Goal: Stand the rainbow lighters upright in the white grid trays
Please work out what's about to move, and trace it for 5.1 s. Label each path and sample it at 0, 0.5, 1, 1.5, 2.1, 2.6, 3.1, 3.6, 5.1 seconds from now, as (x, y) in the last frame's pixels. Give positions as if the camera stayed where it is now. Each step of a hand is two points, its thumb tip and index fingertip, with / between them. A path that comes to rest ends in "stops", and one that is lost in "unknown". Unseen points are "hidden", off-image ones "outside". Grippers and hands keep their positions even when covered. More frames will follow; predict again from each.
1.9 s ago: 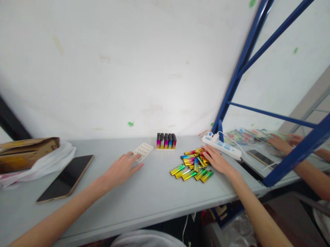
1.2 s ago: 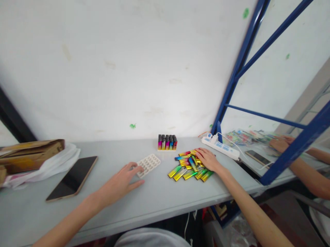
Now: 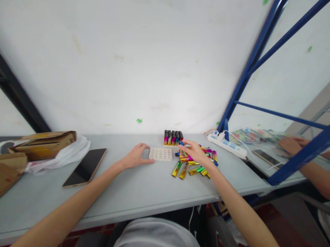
blue and gold lighter: (182, 145) (170, 136) (168, 145) (168, 143) (159, 147) (156, 148) stops
green and gold lighter: (176, 169) (176, 169) (176, 169) (176, 169) (176, 169) (176, 169) (176, 169) (170, 143) (169, 146)
left hand: (154, 160)/(151, 149) (159, 163)/(156, 150) (161, 165)/(156, 152) (159, 165)/(156, 153) stops
right hand: (179, 146)/(179, 148) (166, 133)/(170, 142) (163, 142)/(168, 149) (164, 141)/(166, 146) (157, 148)/(161, 150) (157, 149)/(159, 145) (178, 171)/(174, 170) (171, 143)/(168, 142) (163, 144)/(167, 151)

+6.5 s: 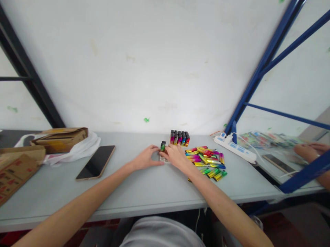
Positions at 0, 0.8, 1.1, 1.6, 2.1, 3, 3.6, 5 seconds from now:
silver and gold lighter: hidden (189, 167) (180, 150) (178, 146) (176, 144) (173, 146) (165, 151) (163, 152)
right hand: (160, 151)/(166, 151) (188, 170)/(183, 166) (180, 147)/(177, 150) (175, 137)/(174, 145) (175, 144)/(179, 151) (170, 145)/(171, 149) (165, 150)/(168, 154) (195, 157)/(193, 156)

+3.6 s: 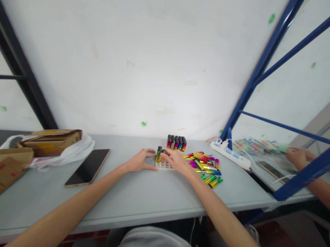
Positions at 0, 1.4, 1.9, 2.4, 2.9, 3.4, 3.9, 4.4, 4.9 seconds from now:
magenta and gold lighter: hidden (196, 159) (183, 150) (171, 152) (174, 151) (174, 152) (173, 152) (165, 160) (160, 160)
right hand: (161, 154)/(164, 158) (192, 163)/(189, 162) (185, 144)/(180, 146) (171, 143)/(167, 146) (169, 147)/(170, 155) (169, 149)/(171, 157) (168, 149)/(170, 156) (162, 155)/(167, 161) (158, 159)/(162, 162)

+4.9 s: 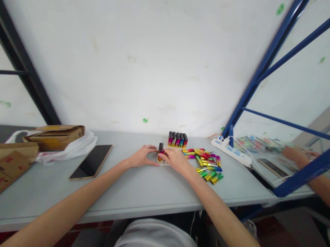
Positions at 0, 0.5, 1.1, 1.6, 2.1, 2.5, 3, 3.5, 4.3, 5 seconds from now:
red and gold lighter: hidden (188, 151) (188, 147) (182, 142) (178, 146) (177, 147) (173, 148) (167, 154) (163, 156) (162, 157)
right hand: (159, 156)/(163, 158) (190, 149)/(187, 149) (189, 148)/(186, 148) (181, 133)/(178, 141) (171, 143)/(176, 152) (171, 144)/(174, 153) (168, 146)/(171, 153) (163, 153)/(168, 158) (160, 158)/(164, 159) (159, 161)/(164, 162)

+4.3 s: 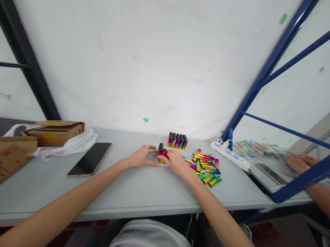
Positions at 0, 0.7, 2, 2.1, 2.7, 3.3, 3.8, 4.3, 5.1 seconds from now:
white grid tray: (165, 161) (164, 162) (163, 160) (164, 160) (172, 156) (164, 163) (167, 160) (166, 161) (167, 164)
red and gold lighter: (163, 156) (162, 157) (154, 158) (154, 158) (157, 157) (164, 157) (159, 158) stops
right hand: (159, 158)/(163, 159) (158, 161)/(163, 163) (159, 162)/(164, 163) (159, 163)/(164, 161) (158, 162)/(157, 159) (161, 161)/(162, 162) (170, 158)/(171, 159) (201, 154)/(198, 155) unknown

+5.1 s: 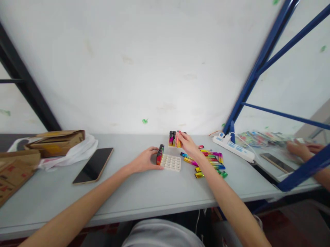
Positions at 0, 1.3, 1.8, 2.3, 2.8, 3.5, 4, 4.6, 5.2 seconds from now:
red and gold lighter: hidden (177, 148) (172, 150) (168, 151) stops
pink-red and gold lighter: (201, 147) (201, 147) (201, 147) (201, 147) (199, 143) (196, 139) (180, 138) (177, 149) (178, 149)

